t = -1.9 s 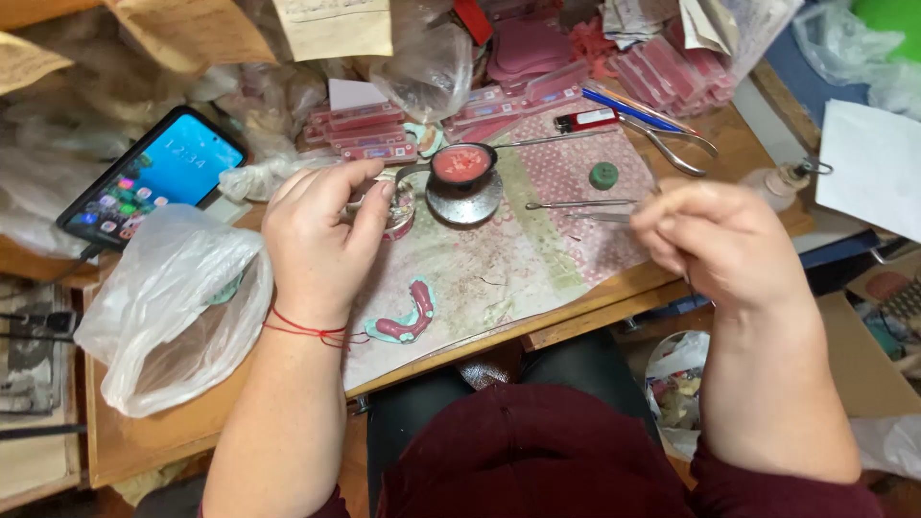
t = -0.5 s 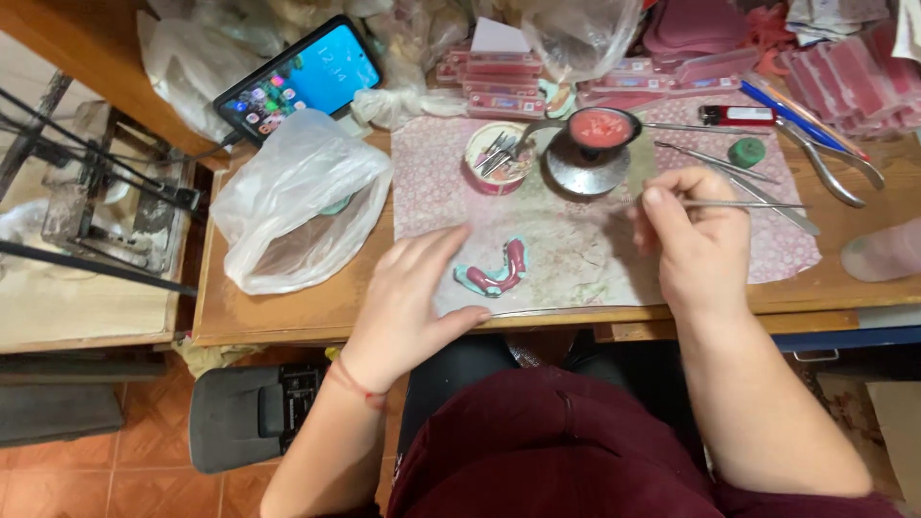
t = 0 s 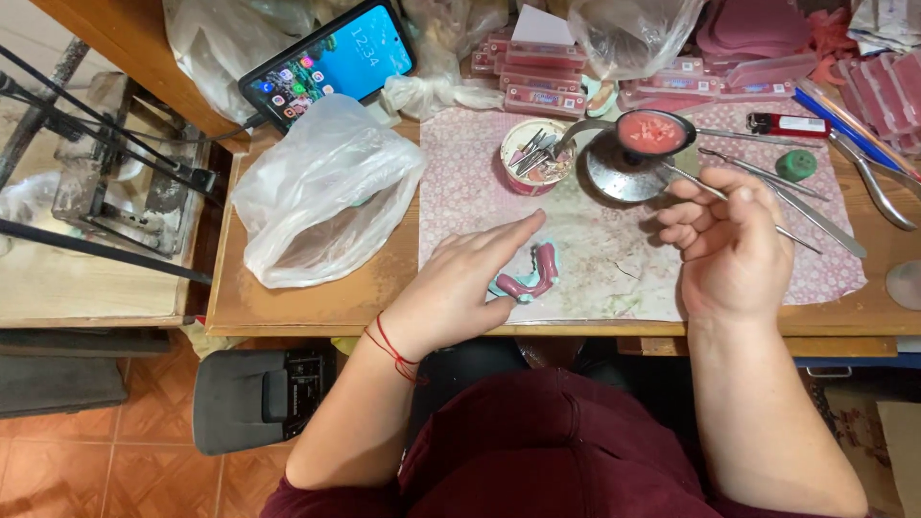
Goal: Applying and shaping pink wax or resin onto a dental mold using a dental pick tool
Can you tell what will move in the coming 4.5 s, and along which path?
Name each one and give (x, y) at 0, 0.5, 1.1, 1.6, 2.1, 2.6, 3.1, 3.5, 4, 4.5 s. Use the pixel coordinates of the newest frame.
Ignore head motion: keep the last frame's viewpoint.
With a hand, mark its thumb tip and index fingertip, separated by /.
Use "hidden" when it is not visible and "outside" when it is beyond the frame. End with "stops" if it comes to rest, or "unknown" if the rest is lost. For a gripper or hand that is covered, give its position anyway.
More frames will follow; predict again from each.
teal dental mold with pink wax: (530, 279) (541, 268) (542, 266) (543, 265) (545, 266) (546, 267) (553, 263) (557, 264) (546, 267) (548, 266)
thin metal dental pick: (740, 206) (733, 209) (731, 207) (736, 206) (735, 206) (721, 200) (679, 161) (736, 208) stops
left hand: (498, 304)/(540, 217) (535, 302)/(552, 205) (540, 300)/(555, 215) (543, 298)/(557, 215) (542, 302)/(557, 214) (545, 308)/(551, 217) (538, 300)/(552, 219) stops
right hand: (735, 191)/(709, 178) (727, 198)/(712, 184) (721, 199)/(710, 187) (742, 191)/(714, 184) (748, 194)/(714, 183) (731, 195)/(713, 188) (721, 202)/(696, 187) (748, 203)/(728, 193) (738, 195)/(717, 189) (739, 195)/(717, 190)

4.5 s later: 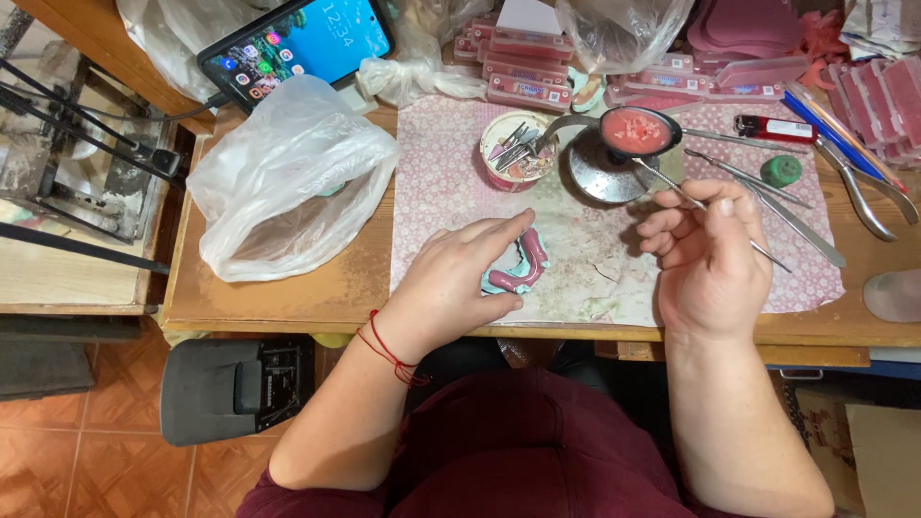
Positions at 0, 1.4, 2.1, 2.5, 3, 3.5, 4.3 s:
thin metal dental pick: (711, 213) hidden (626, 286) (638, 289) (718, 221) (701, 222) (621, 338)
right hand: (717, 199)/(696, 193) (708, 231)/(676, 213) (604, 280)/(580, 270) (617, 287)/(591, 283) (710, 213)/(690, 190) (695, 213)/(676, 188) (603, 328)/(582, 313)

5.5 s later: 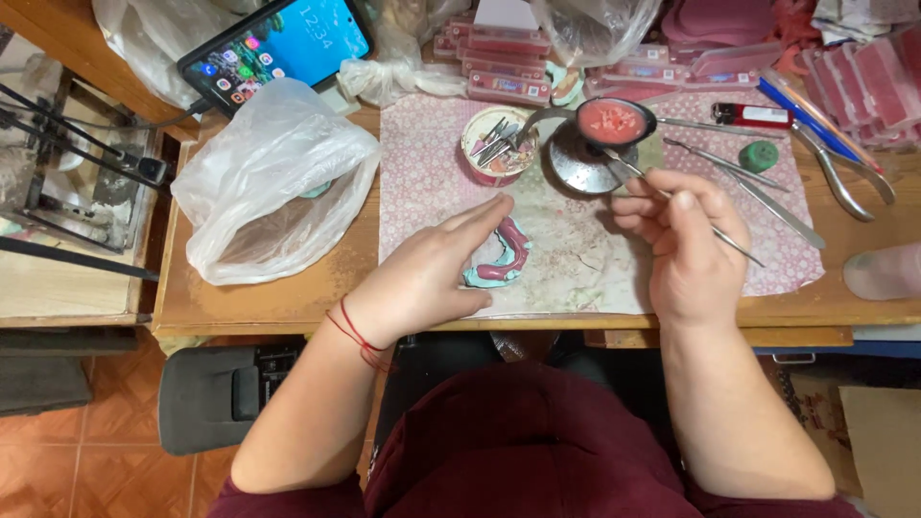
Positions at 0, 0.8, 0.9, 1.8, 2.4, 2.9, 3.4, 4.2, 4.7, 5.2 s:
thin metal dental pick: (684, 207) (672, 208) (673, 208) (586, 333) (578, 339) (652, 311) (785, 210) hidden hidden hidden
steel pliers: (840, 167) (840, 167) (840, 167) (840, 167) (840, 167) (840, 167) (840, 167) (840, 167) (804, 152) (768, 136)
left hand: (475, 300)/(508, 203) (464, 297)/(504, 206) (468, 302)/(504, 212) (493, 308)/(469, 208) (493, 308)/(470, 209) stops
right hand: (676, 194)/(656, 180) (665, 201)/(645, 171) (668, 201)/(645, 172) (558, 323)/(542, 315) (555, 331)/(535, 324) (645, 323)/(610, 306) (792, 231)/(785, 228) (775, 115)/(798, 111) (827, 167)/(837, 145) (816, 145)/(816, 147)

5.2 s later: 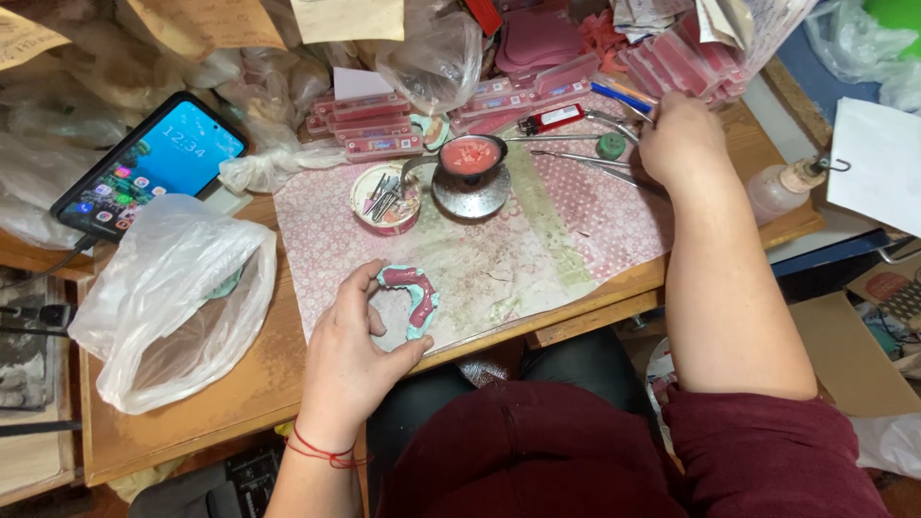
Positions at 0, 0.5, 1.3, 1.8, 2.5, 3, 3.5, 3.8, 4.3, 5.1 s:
teal dental mold with pink wax: (413, 296) (394, 290) (392, 300) (374, 293) (280, 370) outside (349, 324) (377, 289) (369, 256) (389, 233)
metal wax carving tool: (583, 158) (583, 158) (583, 158) (583, 158) (583, 158) (583, 158) (583, 158) (583, 158) (566, 148) (585, 200)
left hand: (423, 347)/(380, 267) (414, 338)/(357, 265) (416, 349)/(353, 268) (409, 335)/(331, 269) (315, 426)/(210, 346) outside (366, 378)/(304, 285) (408, 340)/(350, 245) (411, 294)/(351, 198) (429, 264)/(369, 178)
right hand: (654, 125)/(656, 126) (534, 223)/(533, 231) (411, 311)/(411, 322) (622, 309)/(620, 301) (523, 391)/(522, 308) (338, 508)/(303, 419) (603, 180)/(603, 177) (603, 171)/(606, 156) (608, 166)/(601, 149) (570, 204)/(558, 181)

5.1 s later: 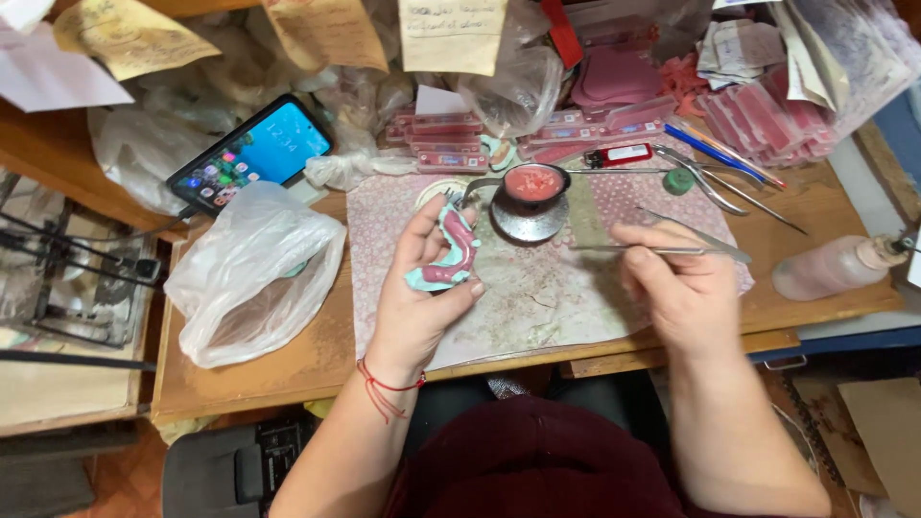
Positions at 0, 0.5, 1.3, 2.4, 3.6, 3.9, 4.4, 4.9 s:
teal dental mold with pink wax: (450, 252) (458, 254) (492, 274) (463, 266) (466, 259) (471, 257) (472, 258) (456, 247)
metal wax carving tool: (645, 249) (614, 217) (610, 228) (612, 218) stops
left hand: (483, 286)/(440, 198) (482, 286)/(453, 212) (506, 307)/(504, 244) (482, 295)/(463, 225) (484, 284)/(450, 237) (482, 286)/(451, 219) (485, 285)/(444, 218) (467, 274)/(419, 209)
right hand: (628, 250)/(619, 225) (618, 214)/(589, 203) (641, 194)/(620, 219) (624, 218)/(605, 208) stops

